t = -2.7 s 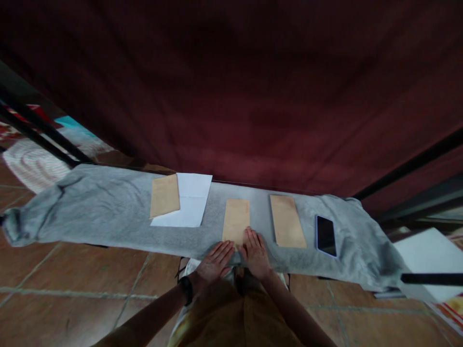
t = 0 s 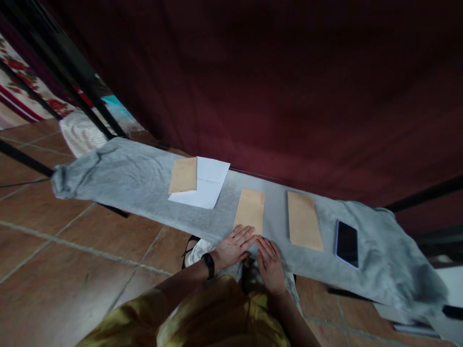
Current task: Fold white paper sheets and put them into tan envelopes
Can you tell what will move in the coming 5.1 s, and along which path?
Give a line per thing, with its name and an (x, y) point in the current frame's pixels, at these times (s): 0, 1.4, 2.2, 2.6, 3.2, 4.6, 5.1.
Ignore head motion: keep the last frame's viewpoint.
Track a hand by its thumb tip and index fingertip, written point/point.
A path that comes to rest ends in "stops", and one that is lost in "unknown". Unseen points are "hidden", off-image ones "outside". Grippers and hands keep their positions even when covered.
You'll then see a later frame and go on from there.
left hand: (249, 255)/(257, 238) (247, 250)/(258, 240) (266, 218)/(266, 205) (263, 228)/(265, 215) (256, 245)/(261, 231) (232, 216)/(231, 214) (235, 220)/(225, 208)
right hand: (260, 255)/(255, 239) (259, 245)/(255, 232) (261, 251)/(255, 240) (261, 253)/(255, 240) (263, 253)/(261, 237) (259, 228)/(258, 215) (260, 213)/(260, 203)

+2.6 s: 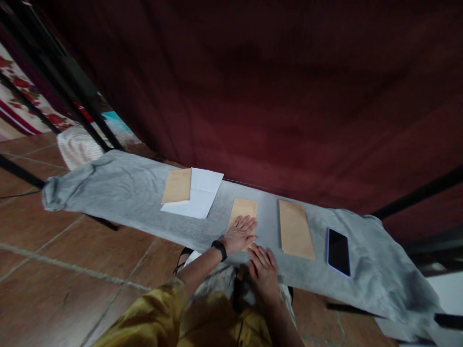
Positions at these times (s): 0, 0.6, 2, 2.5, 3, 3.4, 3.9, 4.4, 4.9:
left hand: (255, 238)/(258, 225) (248, 256)/(253, 241) (224, 226)/(223, 224) (227, 230)/(218, 219) (225, 229)/(222, 230) (235, 241)/(228, 241) (237, 254)/(239, 255) (245, 268)/(243, 245) (257, 235)/(259, 222)
right hand: (253, 264)/(247, 250) (255, 264)/(253, 247) (251, 238)/(250, 225) (252, 223)/(253, 213) (252, 238)/(252, 225) (249, 257)/(245, 240) (247, 266)/(241, 248) (250, 271)/(247, 249) (245, 271)/(246, 251)

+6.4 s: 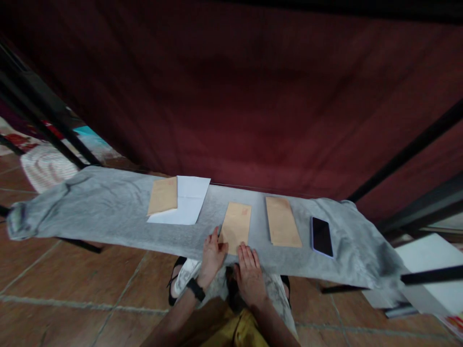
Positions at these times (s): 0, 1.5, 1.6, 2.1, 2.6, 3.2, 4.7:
tan envelope: (235, 227) (246, 226) (247, 225) (245, 227) stops
left hand: (223, 244)/(219, 228) (239, 247)/(234, 228) (238, 245)/(234, 227) (237, 250)/(246, 237) (243, 254)/(251, 242) (252, 233)/(253, 220) (250, 255)/(252, 237)
right hand: (238, 265)/(238, 248) (249, 253)/(243, 259) (246, 255)/(241, 260) (245, 264)/(245, 247) (247, 267)/(247, 247) (248, 265)/(246, 245) (247, 266)/(244, 250)

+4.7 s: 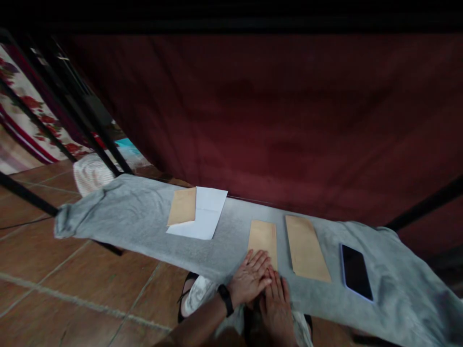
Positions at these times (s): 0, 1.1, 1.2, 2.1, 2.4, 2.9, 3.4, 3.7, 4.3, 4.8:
tan envelope: (262, 248) (272, 253) (273, 250) (306, 246) stops
creased white paper sheet: (200, 212) (200, 212) (200, 212) (200, 212) (200, 212) (198, 211) (198, 210) (198, 211) (234, 241) (254, 242)
left hand: (270, 283)/(272, 261) (252, 285)/(267, 277) (254, 288)/(270, 281) (222, 261)/(226, 253) (214, 261)/(218, 253) (208, 239)/(208, 232) (204, 230)/(198, 237) (205, 235)/(198, 239) (246, 281)/(257, 270) (254, 282)/(253, 261)
right hand: (266, 295)/(263, 275) (277, 277)/(268, 282) (277, 275)/(270, 283) (291, 272)/(285, 270) (288, 270)/(286, 266) (280, 285)/(274, 280) (279, 285)/(274, 280) (278, 285)/(273, 280) (269, 269)/(263, 267) (277, 269)/(276, 260)

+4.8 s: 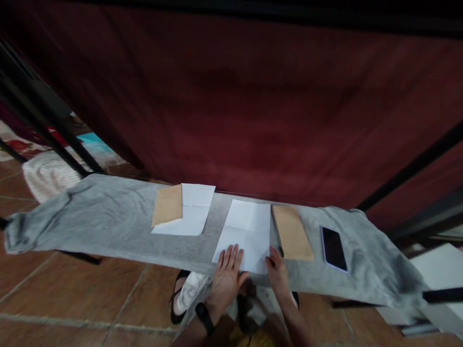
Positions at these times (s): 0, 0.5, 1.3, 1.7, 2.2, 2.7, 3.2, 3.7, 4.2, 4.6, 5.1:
left hand: (246, 271)/(244, 251) (246, 269)/(244, 251) (240, 247)/(246, 231) (234, 242)/(229, 228) (239, 232)/(236, 218) (240, 215)/(241, 205) (244, 214)/(238, 204) (244, 214)/(238, 204) (244, 213)/(238, 204) (236, 213)/(232, 205) (246, 211)/(245, 203)
right hand: (267, 256)/(265, 249) (265, 252)/(261, 250) (242, 244)/(241, 232) (251, 245)/(257, 231) (253, 234)/(258, 222) (246, 214)/(246, 207) (249, 214)/(252, 206) stops

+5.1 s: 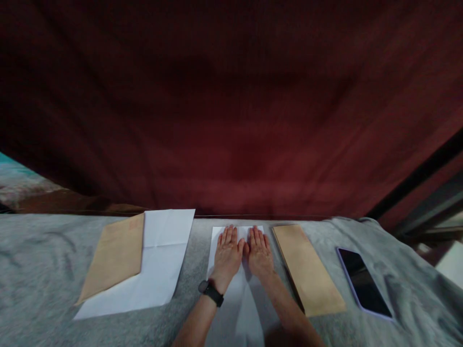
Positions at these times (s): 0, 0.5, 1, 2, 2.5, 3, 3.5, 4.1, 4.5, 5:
left hand: (240, 242)/(237, 229) (240, 247)/(243, 232) (234, 244)/(236, 230) (234, 254)/(237, 239) (236, 244)/(239, 231) (231, 244)/(225, 231) (239, 273)/(244, 252) (236, 280)/(232, 257) (236, 298)/(239, 270) (238, 314)/(233, 283)
right hand: (247, 243)/(251, 231) (246, 242)/(245, 231) (241, 243)/(241, 230) (242, 249)/(241, 237) (240, 240)/(240, 231) (250, 240)/(255, 228) (241, 260)/(242, 244) (252, 276)/(256, 255) (248, 299)/(249, 270) (250, 313)/(255, 281)

